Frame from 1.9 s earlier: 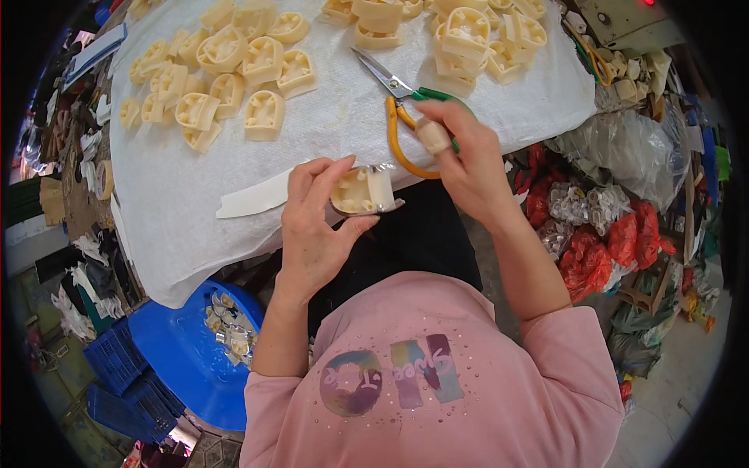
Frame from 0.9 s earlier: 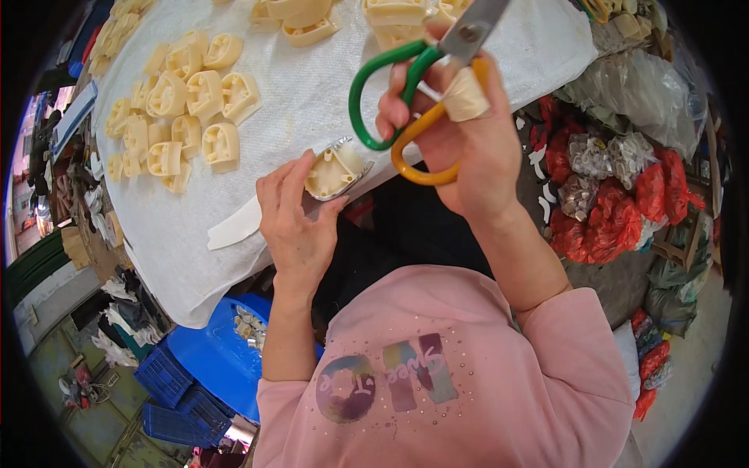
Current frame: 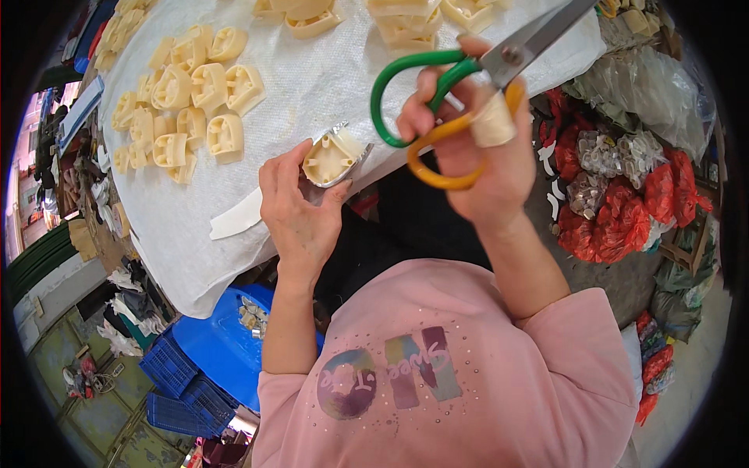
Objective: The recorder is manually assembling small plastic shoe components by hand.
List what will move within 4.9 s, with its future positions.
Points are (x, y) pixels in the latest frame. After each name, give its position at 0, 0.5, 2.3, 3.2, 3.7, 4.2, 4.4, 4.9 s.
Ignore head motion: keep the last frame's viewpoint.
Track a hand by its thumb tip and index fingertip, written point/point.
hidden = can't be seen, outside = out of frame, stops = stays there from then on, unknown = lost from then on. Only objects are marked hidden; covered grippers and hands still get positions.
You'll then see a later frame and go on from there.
scissors with green and yellow handles: (486, 76) (420, 87) (327, 76) (327, 96) stops
silver-wrapped plastic shoe heel: (331, 159) (330, 156) (231, 310) (272, 348) stops
white-backed silver wrapping strip: (241, 215) (241, 215) (241, 215) (241, 215) (233, 217) (233, 202) (243, 77) (223, 227)
left hand: (332, 186)/(308, 146) (334, 182)/(311, 140) (251, 317)/(223, 301) (238, 286)/(217, 278) (264, 250)/(249, 242) (280, 236)/(263, 217) (272, 236)/(256, 215) (213, 228)/(228, 194)
right hand: (470, 93)/(455, 43) (410, 118)/(398, 72) (367, 108)/(342, 73) (273, 208)/(262, 200) (270, 213)/(263, 208) (259, 180)/(250, 176) (276, 89)/(271, 79) (268, 179)/(233, 166)

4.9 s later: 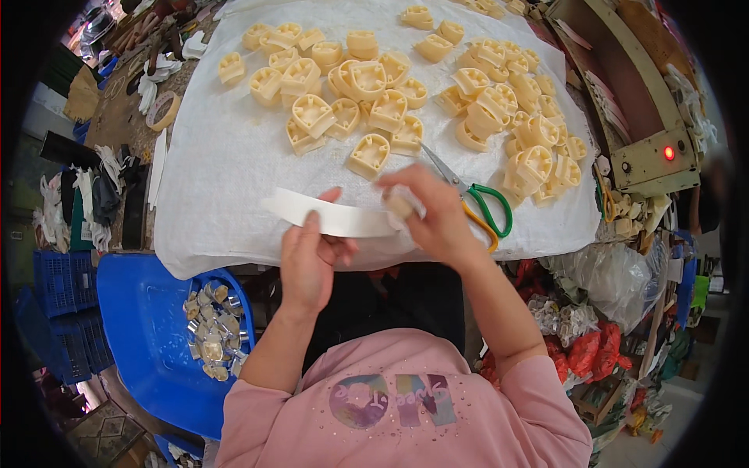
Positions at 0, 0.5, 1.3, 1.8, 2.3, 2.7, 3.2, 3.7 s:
white-backed silver wrapping strip: (330, 216) (300, 216) (351, 234) (382, 251) (397, 253) (400, 251) (412, 258) (423, 258)
cream plastic shoe heel: (369, 156) (381, 143) (451, 239) (425, 273) (429, 267) (423, 262) (413, 262) (415, 264)
left hand: (317, 210)/(342, 194) (288, 220)/(306, 193) (338, 231)/(362, 209) (375, 250)/(405, 228) (383, 257)/(407, 230) (374, 254)/(398, 227) (379, 256)/(391, 247) (396, 267)/(388, 250)
right hand: (396, 212)/(386, 184) (387, 176)/(386, 144) (446, 254)/(471, 219) (431, 269)/(442, 260) (431, 264)/(446, 253) (425, 268)/(440, 250) (425, 283)/(415, 272) (416, 286)/(414, 276)

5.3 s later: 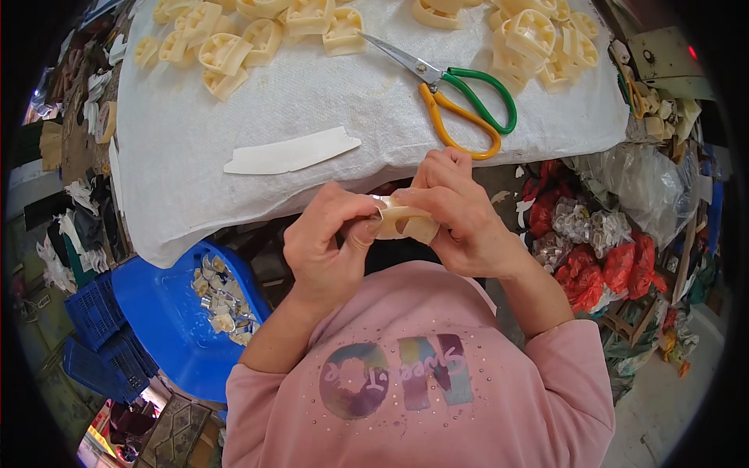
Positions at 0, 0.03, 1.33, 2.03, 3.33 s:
white-backed silver wrapping strip: (394, 219) (395, 219) (409, 184) (415, 188) (417, 189)
cream plastic shoe heel: (405, 220) (405, 220) (386, 215) (399, 205) (407, 195)
left hand: (380, 217)/(373, 204) (382, 217)/(374, 206) (375, 236)/(374, 238) (392, 231)/(387, 228) (389, 218)/(381, 218)
right hand: (415, 223)/(397, 207) (418, 223)/(399, 208) (458, 185)/(431, 173) (447, 175)/(420, 173) (405, 188)/(387, 138)

